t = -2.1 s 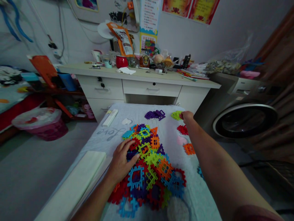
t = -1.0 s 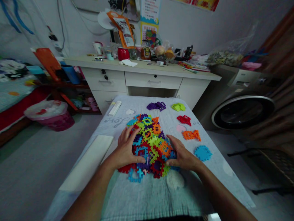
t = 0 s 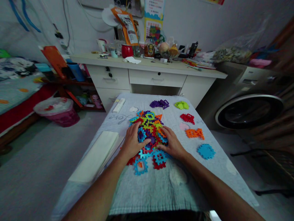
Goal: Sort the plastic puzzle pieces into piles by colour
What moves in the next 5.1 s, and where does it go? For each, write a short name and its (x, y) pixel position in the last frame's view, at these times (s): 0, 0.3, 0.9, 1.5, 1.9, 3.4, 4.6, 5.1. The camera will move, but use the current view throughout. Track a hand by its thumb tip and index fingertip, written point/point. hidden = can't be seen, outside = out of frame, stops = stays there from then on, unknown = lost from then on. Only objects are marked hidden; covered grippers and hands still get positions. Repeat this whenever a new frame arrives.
lime green square frame piece: hidden hidden hidden hidden (166, 128) (172, 123) (175, 116) (185, 101)
left hand: (149, 139)/(142, 122) (147, 134)/(135, 118) (149, 149)/(143, 124) (146, 164)/(144, 136) (150, 153)/(146, 128) (174, 152)/(172, 137) (138, 120)/(137, 118) (137, 121)/(137, 119)
right hand: (157, 147)/(160, 128) (159, 137)/(162, 125) (164, 136)/(164, 127) (165, 133)/(165, 127) (169, 131)/(167, 131) (177, 128)/(172, 127) (178, 116)/(178, 117) (187, 101)/(190, 100)

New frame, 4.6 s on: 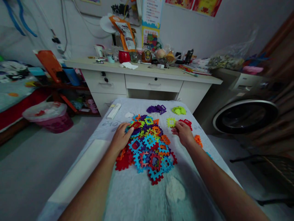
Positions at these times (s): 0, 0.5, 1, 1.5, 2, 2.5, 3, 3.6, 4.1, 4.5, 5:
lime green square frame piece: (171, 123) (182, 107) (178, 110) stops
purple frame puzzle piece: hidden hidden hidden hidden (159, 126) (159, 122) (162, 112) (160, 110) stops
right hand: (175, 123)/(175, 124) (184, 106)/(187, 105) (183, 108)/(184, 106) (175, 114)/(176, 112) (161, 131)/(157, 127) (163, 126)/(162, 123) (163, 115)/(161, 113) (149, 116)/(147, 114) (146, 121)/(140, 118) (151, 124)/(147, 120) (152, 125)/(147, 123)

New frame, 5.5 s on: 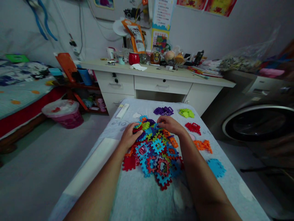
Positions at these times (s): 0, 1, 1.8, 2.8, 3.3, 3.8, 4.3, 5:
blue puzzle piece: (156, 125) (215, 159) (212, 167) stops
small purple puzzle piece: hidden hidden hidden (171, 138) (171, 138) (171, 138) (180, 137) (173, 115)
right hand: (160, 125)/(157, 125) (219, 159)/(216, 157) (210, 159)/(201, 156) (204, 138)/(205, 137) (201, 140)/(200, 137) (177, 143)/(172, 135) (180, 140)/(179, 138) (172, 117)/(175, 114)

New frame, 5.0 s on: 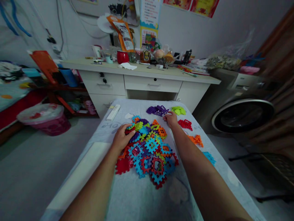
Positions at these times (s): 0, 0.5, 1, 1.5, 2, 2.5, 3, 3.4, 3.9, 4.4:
orange triangular puzzle piece: (155, 122) (155, 122) (156, 123) (161, 116) (190, 134) (197, 139) (193, 139) (191, 139) (194, 139) hidden
orange square window piece: (162, 132) (162, 132) (162, 132) (162, 132) (162, 132) (162, 132) (162, 132) (162, 132) (163, 132) (175, 133)
right hand: (165, 115)/(167, 112) (165, 118)/(162, 116) (157, 127)/(157, 123) (166, 118)/(165, 119) (195, 134)/(193, 133) (201, 139)/(199, 140) (193, 139)/(191, 139) (192, 137)/(190, 136) (163, 135)/(163, 125) (172, 136)/(173, 127)

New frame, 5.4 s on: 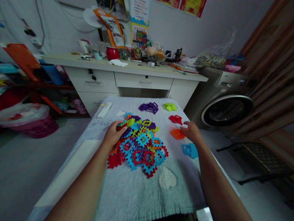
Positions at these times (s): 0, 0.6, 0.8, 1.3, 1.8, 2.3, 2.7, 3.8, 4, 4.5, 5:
solid purple puzzle piece: (152, 126) (152, 127) (153, 128) (155, 118) (150, 111) (148, 109) stops
lime green open puzzle piece: hidden hidden hidden (147, 123) (147, 123) (147, 123) (149, 122) (157, 121) (157, 118) (169, 105) (168, 106)
right hand: (181, 127)/(183, 124) (152, 132)/(151, 125) (154, 132)/(151, 130) (157, 116)/(157, 119) (153, 111)/(153, 109) (153, 113)/(152, 111) (150, 126)/(149, 121) (155, 125)/(159, 120) (158, 122)/(160, 117) (170, 107)/(172, 106) (172, 108)/(171, 106)

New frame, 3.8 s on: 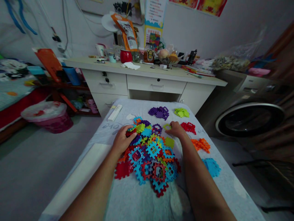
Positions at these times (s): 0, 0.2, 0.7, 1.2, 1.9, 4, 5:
lime green open puzzle piece: (167, 127) (168, 124) (181, 111) (180, 111) (181, 110) hidden hidden
solid lime green square piece: (169, 142) (169, 142) (169, 142) (169, 142) (169, 142) (183, 113) (183, 114)
right hand: (166, 132)/(169, 126) (168, 129)/(171, 124) (182, 113)/(185, 112) (185, 114)/(183, 111) (173, 120)/(171, 120) (186, 115)/(185, 115) (164, 132)/(161, 130)

